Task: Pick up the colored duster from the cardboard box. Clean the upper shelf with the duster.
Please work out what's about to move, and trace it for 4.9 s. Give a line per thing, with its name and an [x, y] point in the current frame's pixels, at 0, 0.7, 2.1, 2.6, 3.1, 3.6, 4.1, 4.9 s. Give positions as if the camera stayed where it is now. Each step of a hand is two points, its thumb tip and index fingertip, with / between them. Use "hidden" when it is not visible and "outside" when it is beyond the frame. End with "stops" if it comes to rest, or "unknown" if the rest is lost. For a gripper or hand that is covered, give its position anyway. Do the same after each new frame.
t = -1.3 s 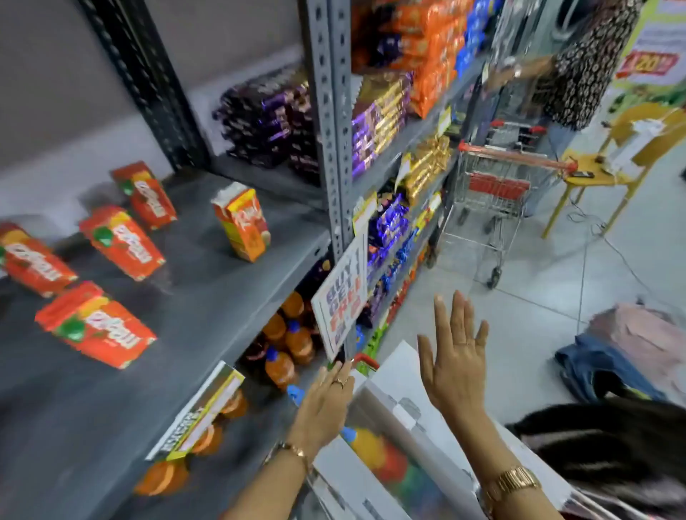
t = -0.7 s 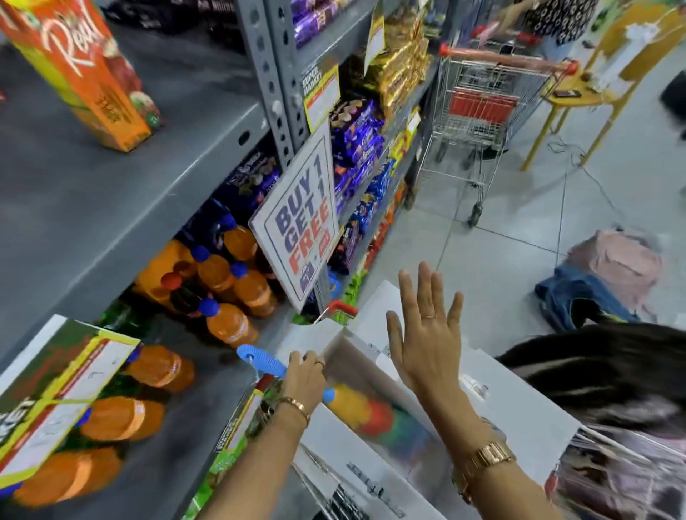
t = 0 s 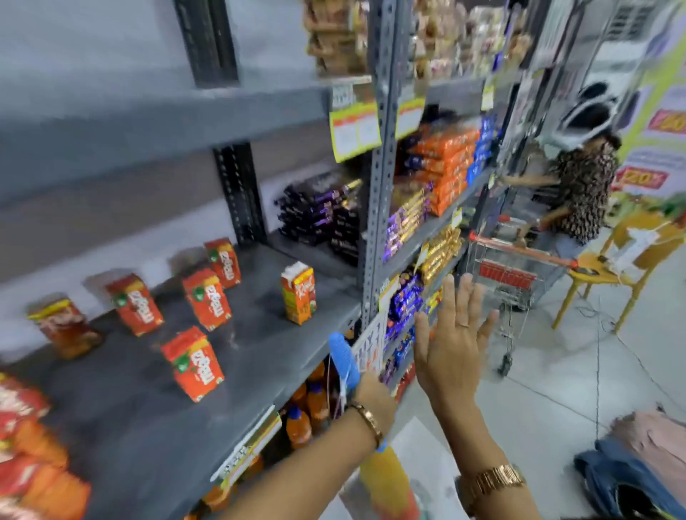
right hand: [425, 304]/[455, 271] outside unknown

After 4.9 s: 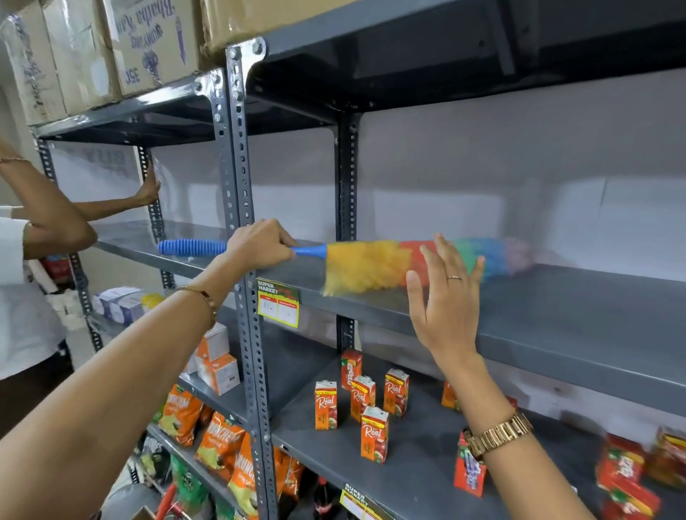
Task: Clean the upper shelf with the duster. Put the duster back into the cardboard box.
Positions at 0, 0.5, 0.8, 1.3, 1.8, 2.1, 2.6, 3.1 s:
rainbow duster with blue handle: [359, 265] [474, 270] [585, 280] outside outside outside outside outside
left hand: [287, 249]/[300, 244] [400, 264]/[413, 266] [497, 266]/[519, 261] [661, 286]/[684, 285] outside outside outside outside
right hand: [412, 262]/[425, 245] [512, 272]/[526, 251] [632, 292]/[648, 271] outside outside unknown

